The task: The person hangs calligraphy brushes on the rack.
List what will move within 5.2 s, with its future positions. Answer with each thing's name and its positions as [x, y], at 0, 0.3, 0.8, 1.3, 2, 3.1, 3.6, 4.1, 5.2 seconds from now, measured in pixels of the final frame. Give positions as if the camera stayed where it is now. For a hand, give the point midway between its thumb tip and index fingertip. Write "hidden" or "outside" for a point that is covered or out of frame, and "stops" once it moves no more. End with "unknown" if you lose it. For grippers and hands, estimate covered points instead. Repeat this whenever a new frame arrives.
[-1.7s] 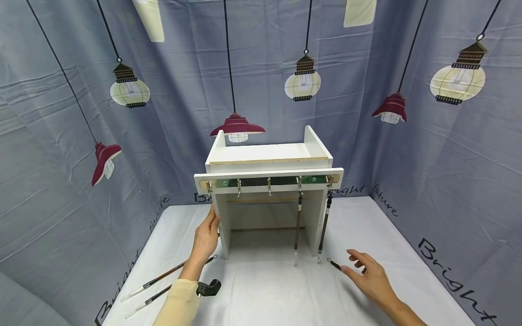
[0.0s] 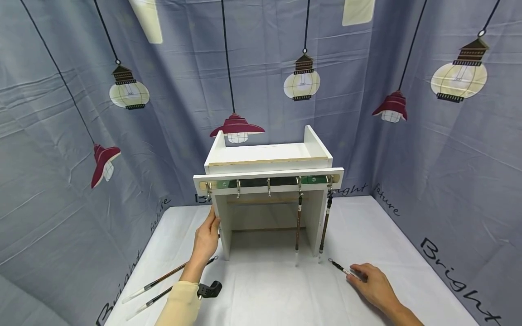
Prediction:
brown calligraphy brush with black ends: [370, 289] [371, 289] [370, 289] [370, 288] [368, 282] [368, 267] [367, 265] [361, 264] [334, 253]
right hand: [356, 273] [355, 276] [355, 277] [355, 275] [355, 267] [358, 251] [357, 249] [354, 247] [332, 240]

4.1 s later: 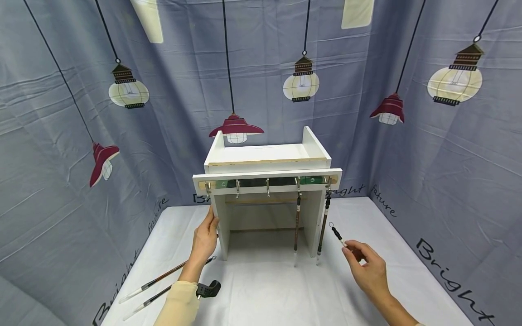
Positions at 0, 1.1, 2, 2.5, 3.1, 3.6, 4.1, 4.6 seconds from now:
brown calligraphy brush with black ends: [359, 264] [333, 253] [308, 248] [300, 245] [291, 242] [283, 238] [280, 238] [278, 239]
right hand: [351, 247] [330, 240] [307, 232] [299, 228] [290, 225] [282, 222] [279, 222] [277, 222]

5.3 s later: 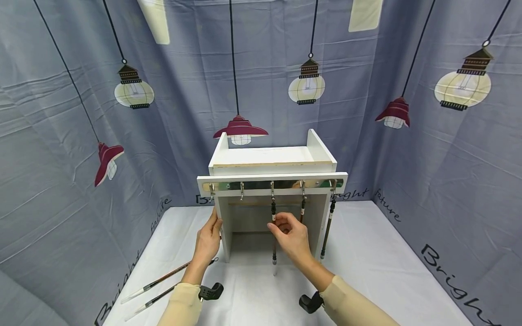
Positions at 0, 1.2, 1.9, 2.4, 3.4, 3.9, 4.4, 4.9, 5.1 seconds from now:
right hand: [277, 223] [279, 227] [292, 233] [310, 235] [337, 230] [343, 222] [340, 214] [332, 210] [331, 210]

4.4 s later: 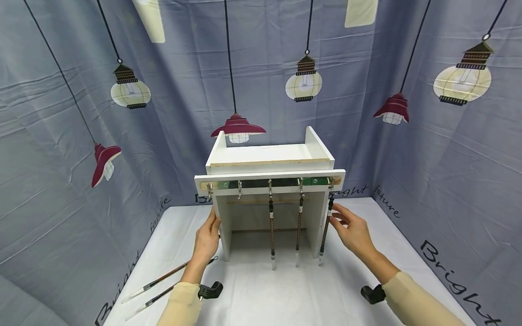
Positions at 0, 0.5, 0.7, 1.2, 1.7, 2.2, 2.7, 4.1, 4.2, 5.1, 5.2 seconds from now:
left hand: [223, 211] [223, 211] [223, 211] [223, 211] [223, 211] [223, 210] [221, 217] [209, 257] [209, 258] [205, 264] [205, 265]
right hand: [339, 211] [331, 207] [329, 208] stops

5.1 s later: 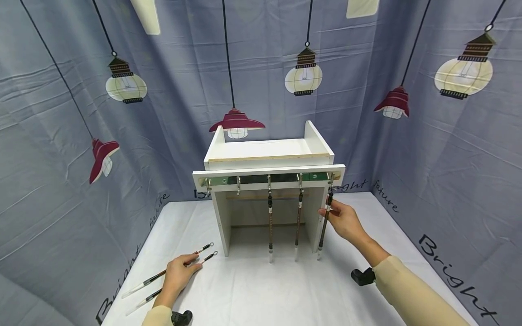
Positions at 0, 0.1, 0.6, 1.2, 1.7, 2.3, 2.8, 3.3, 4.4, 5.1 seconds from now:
brown calligraphy brush with black ends: [171, 283] [171, 283] [171, 283] [173, 282] [177, 274] [182, 257] [182, 253] [188, 249] [209, 240] [222, 237]
left hand: [205, 259] [205, 260] [206, 264] [207, 261] [207, 252] [206, 237] [201, 232] [203, 228] [221, 220] [233, 216]

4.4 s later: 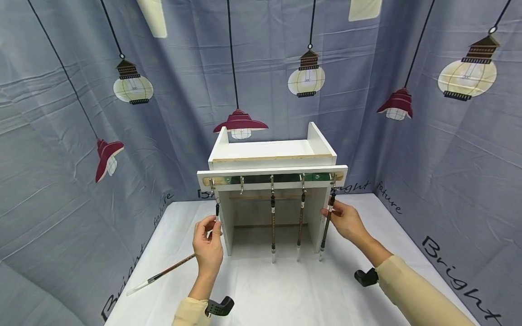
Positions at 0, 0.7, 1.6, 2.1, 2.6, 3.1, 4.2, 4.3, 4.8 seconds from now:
brown calligraphy brush with black ends: [212, 238] [225, 235] [236, 234] [240, 234] [240, 235] [245, 229] stops
left hand: [224, 220] [236, 216] [247, 215] [249, 215] [249, 214] [250, 214] [252, 216] [251, 217] [246, 224]

